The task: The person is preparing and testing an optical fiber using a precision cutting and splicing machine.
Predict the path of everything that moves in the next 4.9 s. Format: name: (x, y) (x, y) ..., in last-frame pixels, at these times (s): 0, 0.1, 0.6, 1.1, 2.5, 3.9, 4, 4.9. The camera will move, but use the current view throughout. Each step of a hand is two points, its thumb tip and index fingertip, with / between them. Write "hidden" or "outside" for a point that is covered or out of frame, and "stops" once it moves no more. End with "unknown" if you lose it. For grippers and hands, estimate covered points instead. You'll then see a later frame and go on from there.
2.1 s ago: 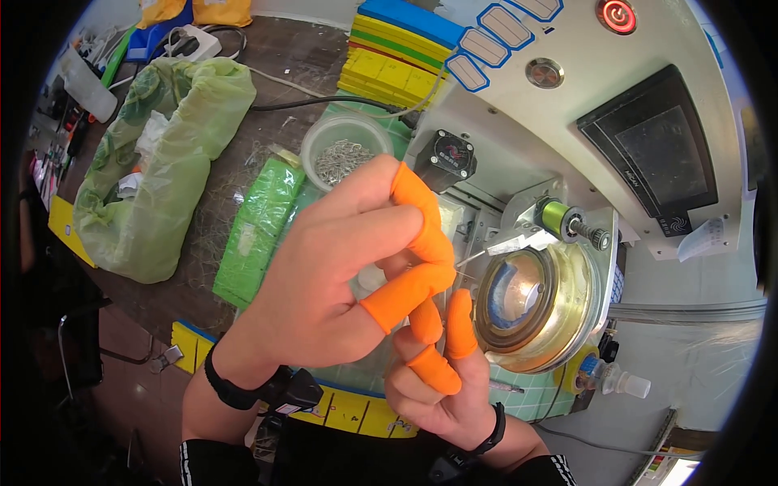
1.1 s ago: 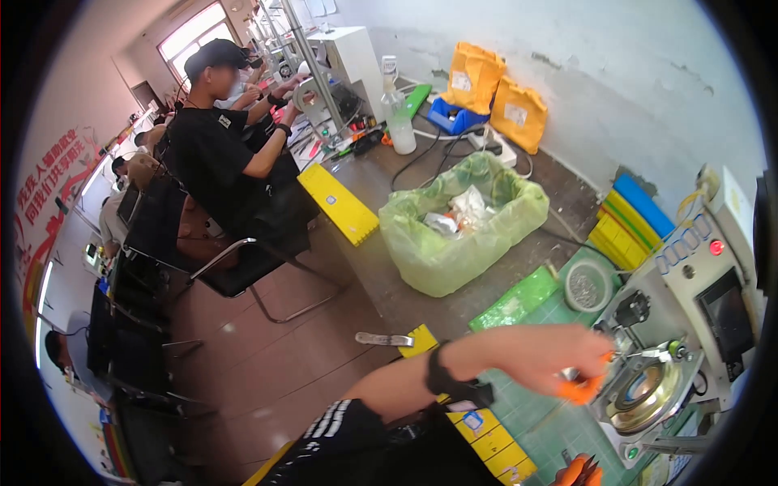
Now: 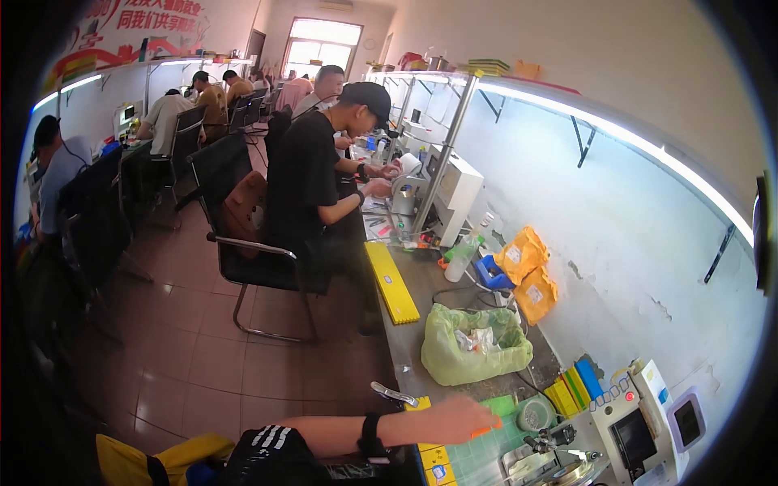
left hand: (484, 434)/(495, 427) (483, 462)/(498, 455) outside outside outside (457, 427)/(457, 425) (455, 424)/(460, 420) (529, 449)/(547, 441)
right hand: outside outside outside outside outside (548, 473)/(546, 467) (544, 470)/(545, 464) (551, 462)/(545, 460)

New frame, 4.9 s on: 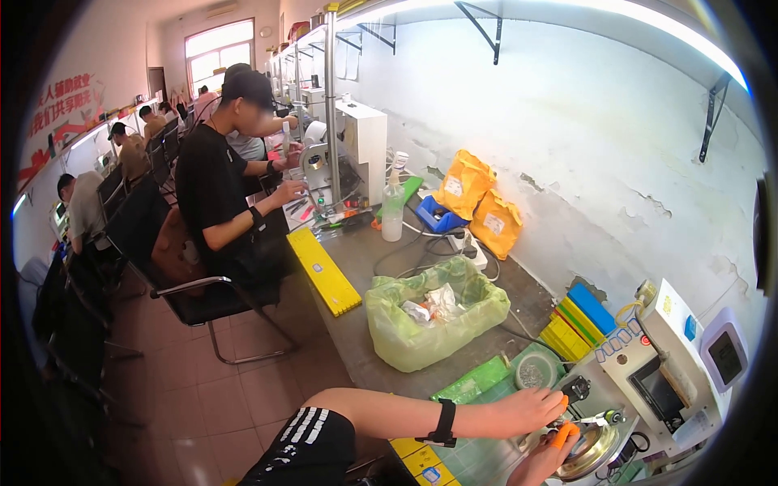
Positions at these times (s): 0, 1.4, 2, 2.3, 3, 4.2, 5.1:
left hand: (539, 416)/(557, 403) (535, 407)/(537, 404) (525, 437)/(528, 439) (538, 424)/(553, 423) (552, 415)/(561, 418) (548, 422)/(557, 414) (545, 425)/(544, 419)
right hand: (568, 428)/(561, 425) (560, 430)/(554, 430) (566, 432)/(565, 427) (552, 427)/(548, 427) (555, 426)/(555, 421) (550, 425)/(554, 421) outside

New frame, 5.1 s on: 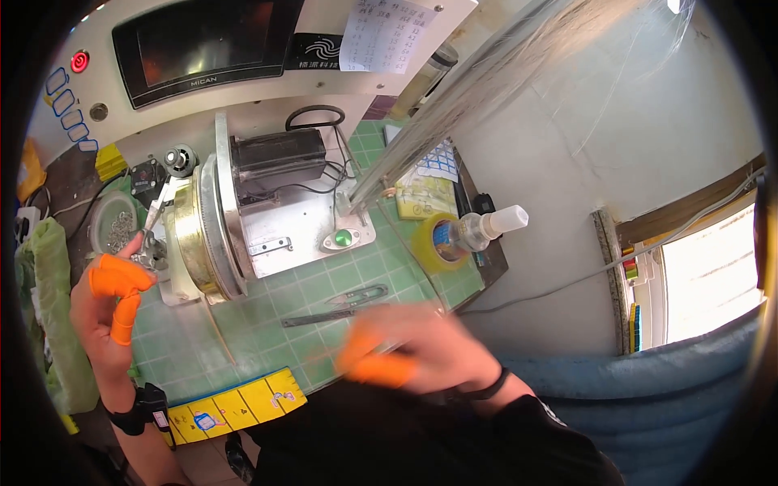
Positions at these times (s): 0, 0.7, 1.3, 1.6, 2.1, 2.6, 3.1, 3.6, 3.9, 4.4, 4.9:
small white squeeze bottle with needle tip: (506, 221) (558, 210) (186, 230) (172, 240) (165, 240) (560, 265) (527, 208) (512, 219) stops
thin black blade tool: (321, 318) (321, 318) (321, 318) (321, 318) (321, 318) (321, 318) (321, 318) (321, 318) (321, 318) (349, 331) (453, 270)
left hand: (135, 295)/(129, 292) (163, 299)/(152, 295) (163, 305)/(151, 296) (162, 304)/(150, 298) (165, 303)/(153, 297) (128, 308)/(121, 305) (122, 297)/(113, 294) (120, 298)/(116, 285) (133, 297)/(125, 291) (154, 295)/(145, 293) (160, 296)/(147, 295)
right hand: (378, 361)/(377, 347) (616, 218)/(581, 157) (163, 241)/(210, 157) (152, 254)/(202, 161) (158, 255)/(205, 156) (581, 267)/(556, 214) (521, 210)/(522, 196) (514, 241)/(526, 222) (371, 349)/(367, 331) (360, 327)/(348, 318) (515, 277)/(500, 245)

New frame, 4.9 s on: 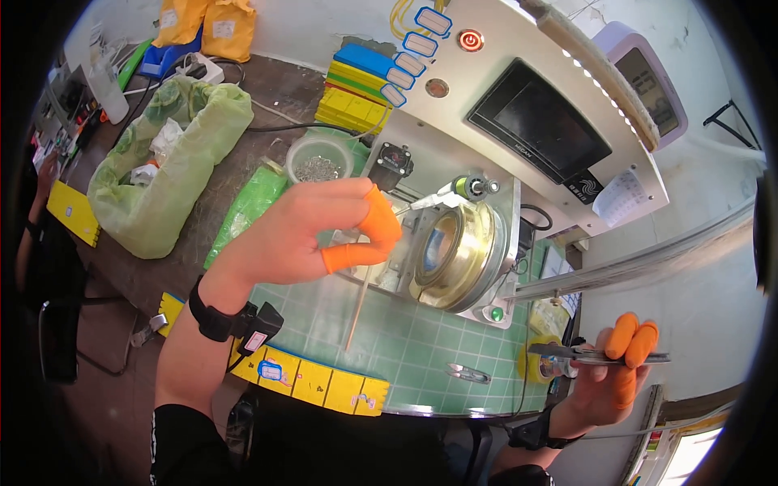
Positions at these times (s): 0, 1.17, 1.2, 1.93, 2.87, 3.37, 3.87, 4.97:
thin black blade tool: (598, 355) (520, 282) (513, 281) (495, 285) (459, 361) stops
thin optical fiber with small ferrule: hidden (399, 264) (398, 262) (398, 257) hidden hidden hidden (301, 474)
left hand: (373, 257)/(369, 248) (376, 264)/(377, 253) (376, 264)/(377, 252) (379, 263)/(375, 247) (387, 278)/(395, 272) (93, 342)/(89, 332) unknown
right hand: (626, 369)/(619, 354) (446, 282)/(475, 259) (437, 282)/(466, 260) (417, 282)/(437, 257) (544, 292)/(559, 286) (564, 360)/(576, 356) (368, 449)/(382, 432) (308, 478)/(331, 471)

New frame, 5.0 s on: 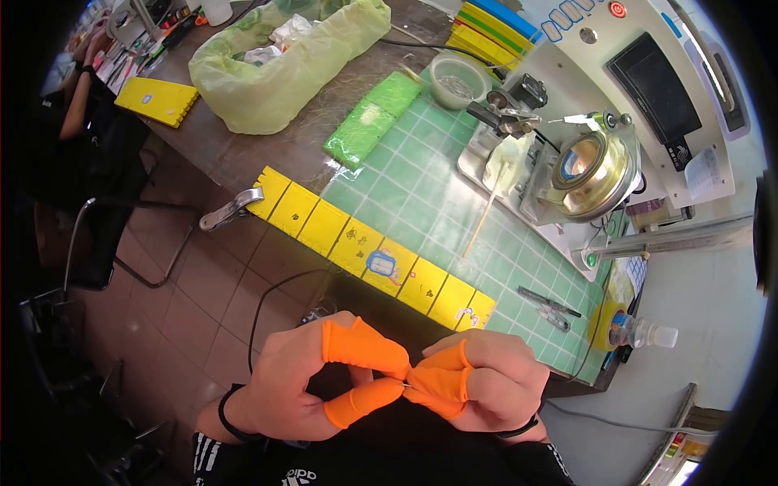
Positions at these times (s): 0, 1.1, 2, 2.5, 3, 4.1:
left hand: (395, 391)/(389, 360) (298, 315)/(309, 297) (341, 301)/(348, 291) (579, 353)/(541, 175) (633, 286)/(685, 212) (628, 423)/(657, 385)
right hand: (408, 393)/(443, 383) (432, 335)/(437, 286) (442, 331)/(444, 282) (455, 399)/(465, 337) (473, 405)/(476, 357) (632, 350)/(641, 317)

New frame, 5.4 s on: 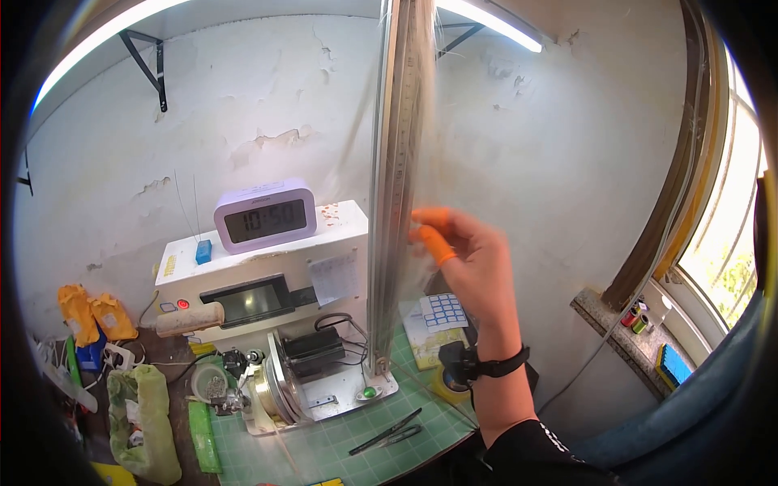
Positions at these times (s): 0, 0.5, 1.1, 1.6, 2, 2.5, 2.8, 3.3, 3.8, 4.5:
bundle of long clear optical fibers: (421, 134) (441, 193) (399, 208) (395, 209) (391, 237) (405, 262) (412, 268) (433, 269) (444, 262) (430, 258)
left hand: outside (391, 418)/(373, 342) (389, 373)/(409, 372) (383, 366)/(404, 355) (410, 441)/(419, 411) (363, 444)/(360, 428) (384, 442)/(382, 435) (355, 426)/(371, 432) (357, 435)/(351, 416) (391, 442)/(390, 433)
right hand: (424, 237)/(420, 218) (463, 327)/(437, 255) (501, 287)/(468, 294) (450, 350)/(430, 315) (394, 353)/(380, 350) (427, 316)/(403, 336) (428, 318)/(404, 330) (435, 348)/(421, 347) (435, 344)/(432, 343) (418, 361)/(415, 354)

